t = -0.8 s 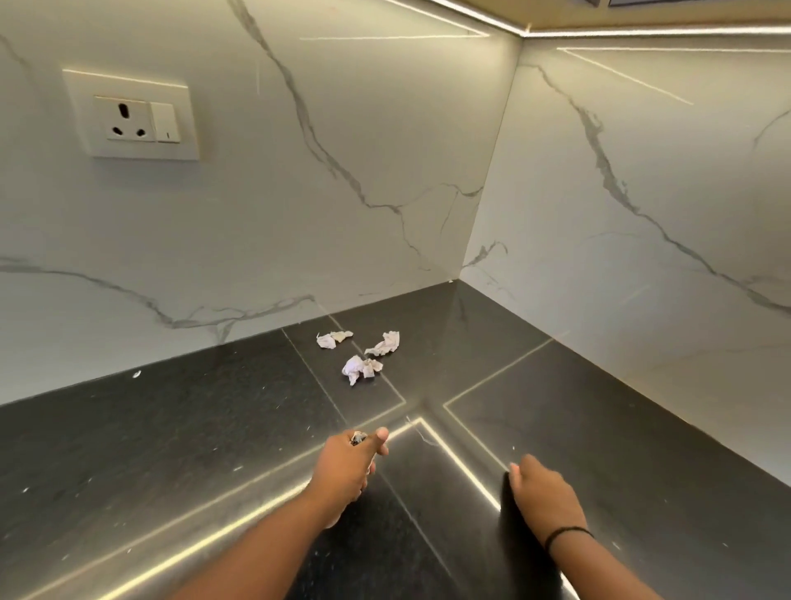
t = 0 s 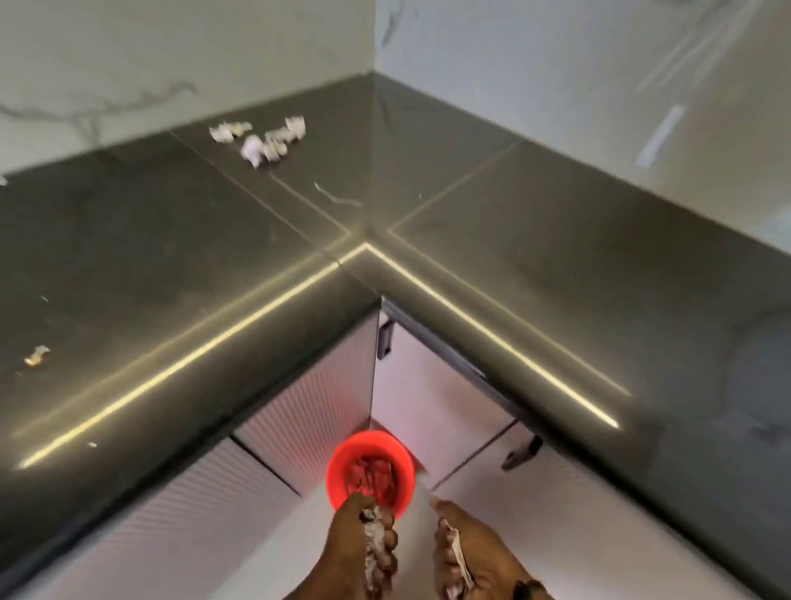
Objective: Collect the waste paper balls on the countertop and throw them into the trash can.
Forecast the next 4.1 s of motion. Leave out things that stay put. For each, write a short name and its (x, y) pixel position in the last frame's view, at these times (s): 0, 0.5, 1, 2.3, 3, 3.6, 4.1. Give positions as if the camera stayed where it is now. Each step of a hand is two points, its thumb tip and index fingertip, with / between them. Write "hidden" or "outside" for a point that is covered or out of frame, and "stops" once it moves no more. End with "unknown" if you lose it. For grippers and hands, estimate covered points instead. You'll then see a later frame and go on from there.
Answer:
handful of crumpled paper: (373, 544) (370, 483) (357, 489) hidden hidden hidden hidden
handful of crumpled paper scraps: (456, 557) (384, 484) (368, 497) hidden hidden hidden hidden
left hand: (373, 494)/(382, 521) (349, 465)/(379, 475) (357, 483)/(366, 499) (298, 230)/(255, 219) (314, 144)/(258, 102) (264, 134)/(256, 115) (230, 144)/(222, 153)
right hand: (423, 496)/(451, 536) (409, 464)/(383, 464) (400, 485)/(395, 511) (366, 226)/(393, 201) (329, 133)/(335, 119) (263, 124)/(259, 111) (232, 141)/(225, 143)

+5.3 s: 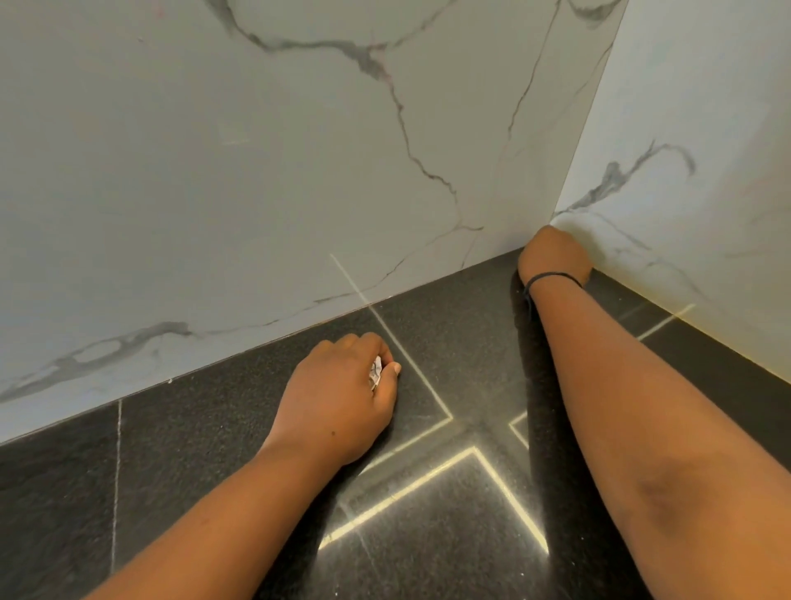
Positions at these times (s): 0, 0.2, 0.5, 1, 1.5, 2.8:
crumpled white paper ball: (376, 372) (376, 373) (363, 412) outside hidden outside
left hand: (398, 357)/(392, 359) (396, 355)/(390, 357) (376, 403)/(364, 409) outside unknown
right hand: (545, 253)/(538, 259) (536, 249)/(544, 253) (512, 361)/(526, 377) unknown

